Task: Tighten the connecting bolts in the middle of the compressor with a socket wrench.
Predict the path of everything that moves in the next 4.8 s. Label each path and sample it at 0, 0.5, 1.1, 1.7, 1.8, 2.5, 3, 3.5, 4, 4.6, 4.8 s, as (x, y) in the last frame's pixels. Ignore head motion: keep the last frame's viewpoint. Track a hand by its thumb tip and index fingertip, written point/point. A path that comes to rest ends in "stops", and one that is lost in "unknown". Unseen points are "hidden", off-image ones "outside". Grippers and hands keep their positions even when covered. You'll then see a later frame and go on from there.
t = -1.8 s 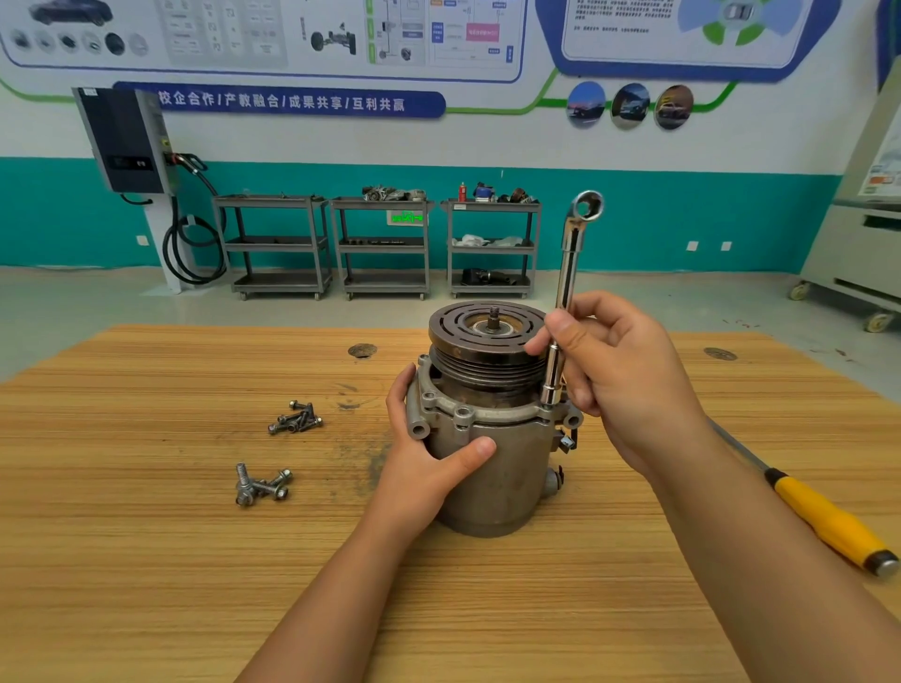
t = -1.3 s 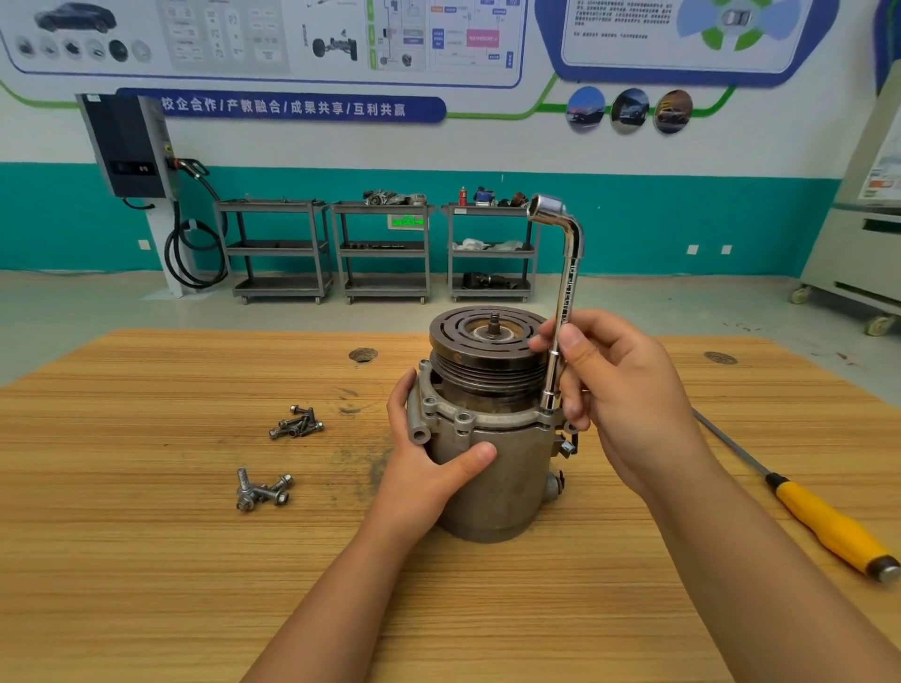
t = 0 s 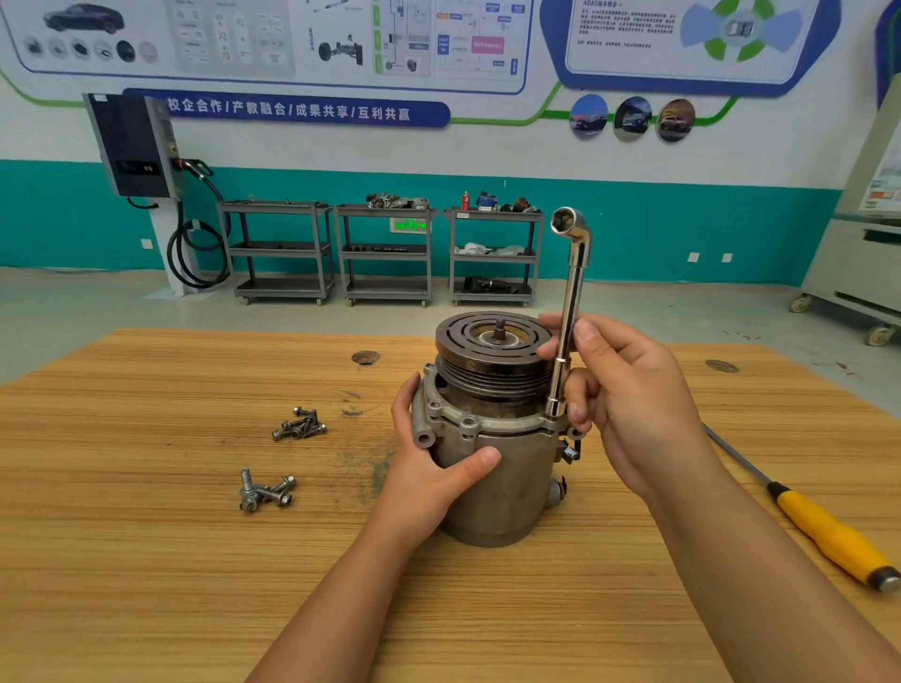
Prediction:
L-shaped chrome socket wrench: (572, 303) (569, 302) (576, 299) (582, 300) (574, 300) (574, 303) (566, 304) (577, 302) (573, 306) (587, 306) (590, 306)
right hand: (572, 321)/(543, 316) (553, 328)/(548, 328) (568, 318)/(548, 324) (571, 316)/(540, 314) (572, 326)/(543, 319) (563, 321)/(551, 328) (561, 328)/(543, 328) (577, 325)/(548, 317) (562, 325)/(540, 317) (574, 327)/(554, 310) (574, 328)/(562, 324)

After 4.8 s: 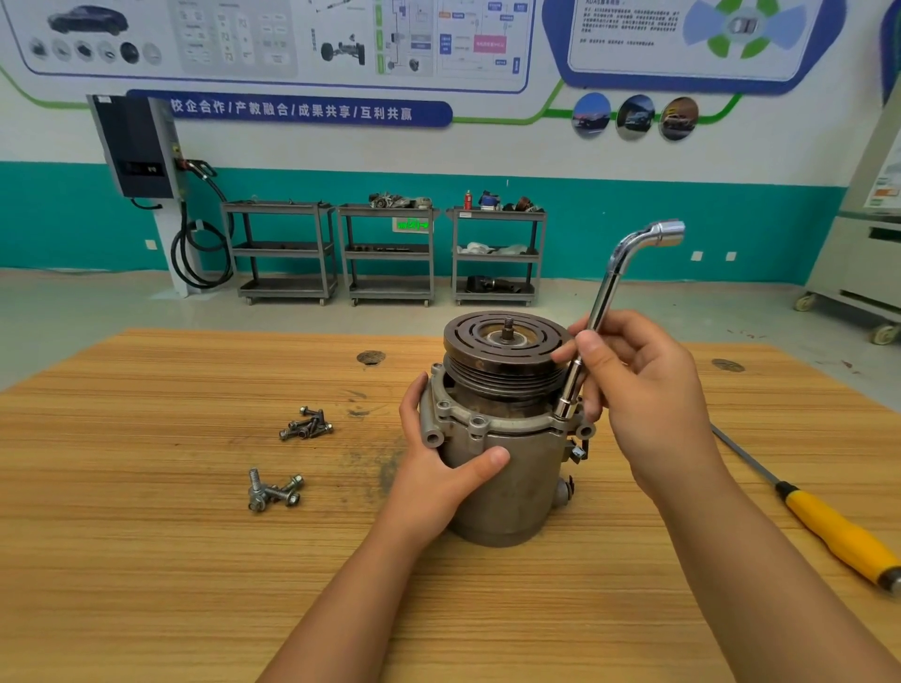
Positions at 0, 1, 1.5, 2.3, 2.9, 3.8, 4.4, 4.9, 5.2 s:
L-shaped chrome socket wrench: (600, 306) (592, 306) (597, 310) (592, 306) (589, 306) (580, 323) (607, 278) (646, 453) (620, 463)
left hand: (510, 454)/(430, 368) (508, 452)/(429, 367) (510, 452)/(430, 365) (507, 451)/(428, 370) (511, 452)/(432, 367) (510, 451)/(429, 366) (509, 455)/(429, 366) (378, 383)/(398, 362) (340, 417)/(350, 399)
right hand: (583, 327)/(572, 323) (582, 328)/(570, 306) (571, 329)/(568, 316) (582, 330)/(554, 322) (557, 334)/(573, 338) (573, 237)/(572, 217) (628, 156)/(611, 150) (693, 399)/(663, 410) (650, 406)/(629, 421)

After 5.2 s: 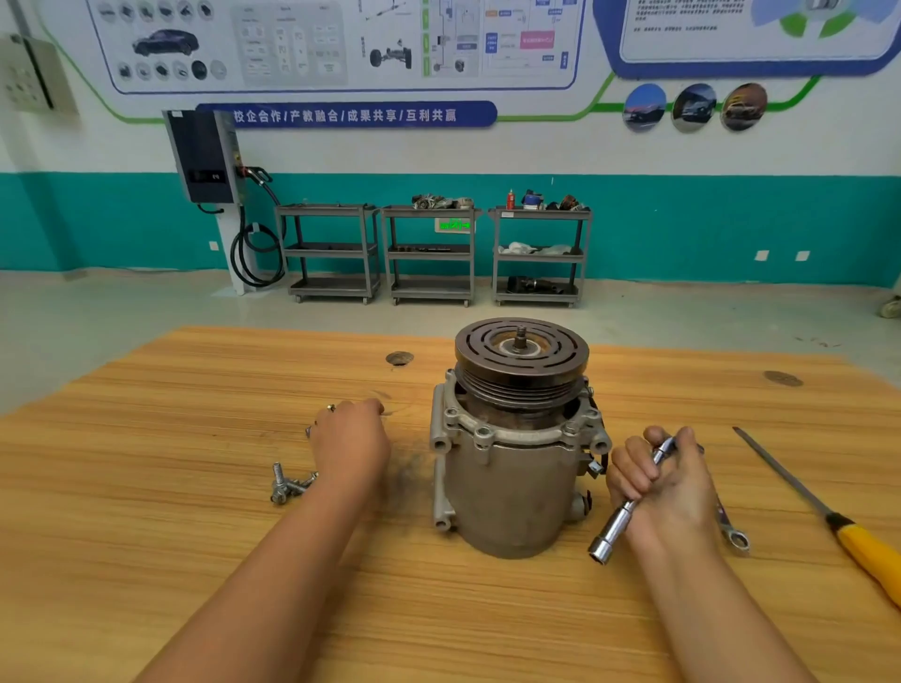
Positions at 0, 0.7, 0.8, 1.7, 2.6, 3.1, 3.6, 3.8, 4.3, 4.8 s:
L-shaped chrome socket wrench: (642, 482) (636, 486) (634, 488) (641, 491) (633, 487) (632, 487) (635, 483) (649, 460) (508, 301) (516, 314)
left hand: (360, 417)/(373, 400) (348, 420)/(356, 420) (345, 423)/(353, 423) (483, 404)/(493, 396) (465, 394)/(470, 388) (469, 385)/(472, 388) (485, 402)/(493, 400) (468, 408)/(474, 400) (494, 434)/(486, 417) (491, 429)/(483, 414)
right hand: (678, 422)/(652, 438) (675, 425)/(649, 441) (674, 425)/(648, 441) (676, 428)/(652, 444) (671, 419)/(641, 436) (668, 419)/(639, 438) (692, 418)/(640, 436) (723, 392)/(646, 408) (480, 197)/(467, 234) (513, 234)/(505, 257)

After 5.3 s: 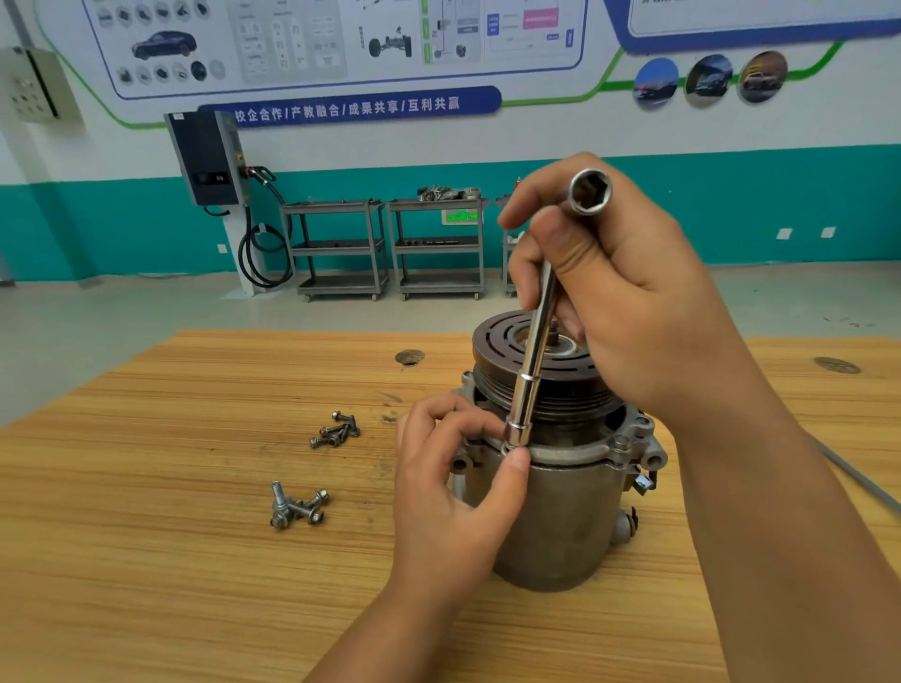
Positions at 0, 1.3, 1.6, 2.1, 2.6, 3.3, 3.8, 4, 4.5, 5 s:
L-shaped chrome socket wrench: (542, 310) (525, 300) (522, 305) (535, 308) (522, 307) (517, 310) (523, 308) (525, 310) (511, 319) (513, 312)
left hand: (526, 449)/(519, 438) (510, 441)/(517, 429) (500, 423)/(527, 428) (498, 422)/(525, 420) (500, 426)/(524, 420) (504, 432)/(523, 422) (507, 434)/(523, 421) (524, 441)/(530, 426) (540, 455)/(521, 429) (539, 456)/(518, 428)
right hand: (529, 198)/(505, 225) (490, 320)/(498, 306) (490, 316)/(482, 314) (488, 311)/(492, 302) (501, 327)/(486, 317) (488, 351)/(480, 332) (474, 352)/(494, 335) (496, 249)/(495, 286) (474, 187)/(513, 286) (489, 185)/(510, 285)

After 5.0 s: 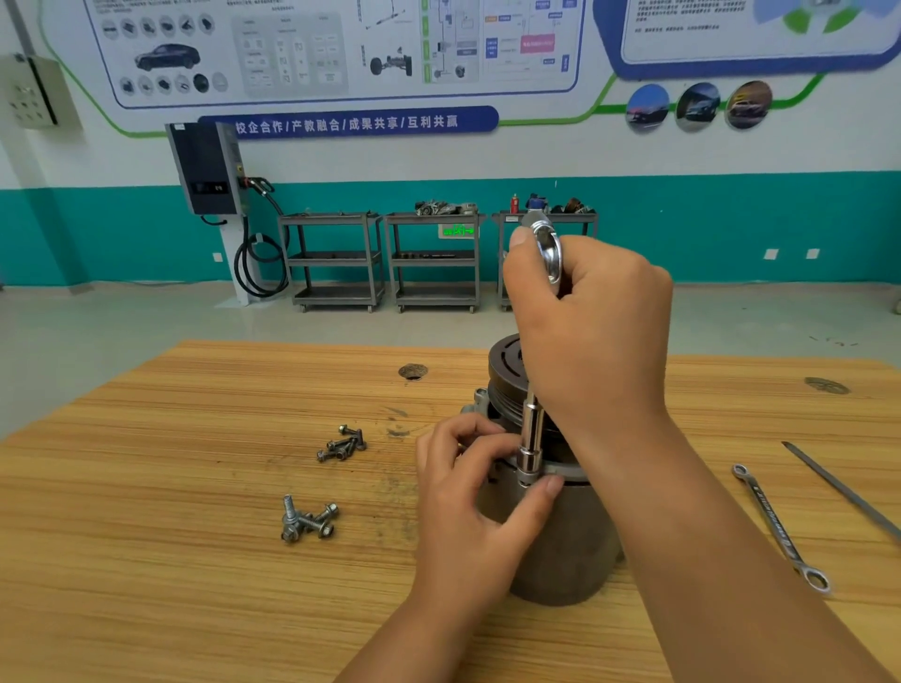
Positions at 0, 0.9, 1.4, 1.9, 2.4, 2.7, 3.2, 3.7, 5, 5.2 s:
L-shaped chrome socket wrench: (536, 338) (719, 342) (691, 348) (688, 352) (690, 353) (689, 348) (690, 351) (624, 337) (499, 322) (502, 322)
small steel connecting bolt: hidden hidden hidden hidden (413, 456) (481, 415) (493, 427) (491, 434) (489, 443) (488, 442)
left hand: (554, 473)/(533, 446) (349, 429)/(343, 402) (346, 437)/(353, 436) (415, 479)/(412, 476) (423, 436)/(428, 426) (485, 412)/(488, 384) (498, 421)/(506, 400) (501, 441)/(502, 407) (514, 445)/(492, 411) (518, 443)/(496, 417)
right hand: (515, 220)/(535, 314) (743, 170)/(694, 270) (698, 196)/(658, 291) (698, 198)/(652, 298) (694, 203)/(652, 298) (705, 202)/(652, 301) (692, 207)/(655, 301) (655, 240)/(617, 277) (475, 231)/(471, 258) (490, 274)/(476, 280)

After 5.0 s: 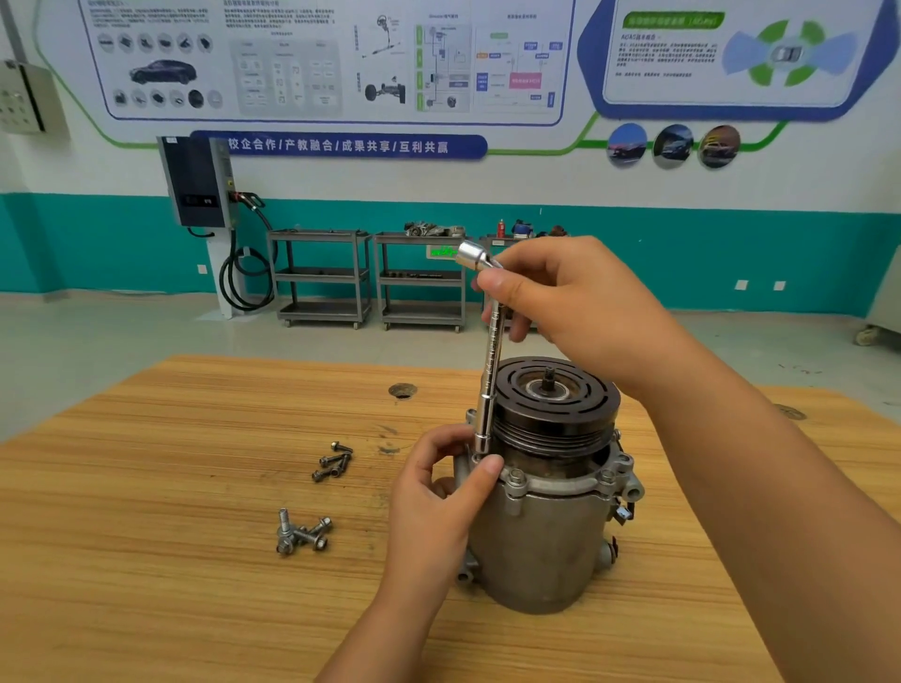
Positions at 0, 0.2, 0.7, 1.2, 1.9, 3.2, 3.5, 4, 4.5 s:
left hand: (503, 460)/(483, 428) (506, 457)/(486, 434) (501, 466)/(488, 431) (500, 469)/(489, 435) (504, 474)/(494, 429) stops
right hand: (473, 270)/(469, 293) (485, 307)/(473, 312) (462, 319)/(462, 318) (452, 346)/(476, 340) (480, 358)/(471, 359) (454, 335)/(477, 329) (478, 355)/(458, 353) (487, 357)/(471, 352) (490, 342)/(470, 342)

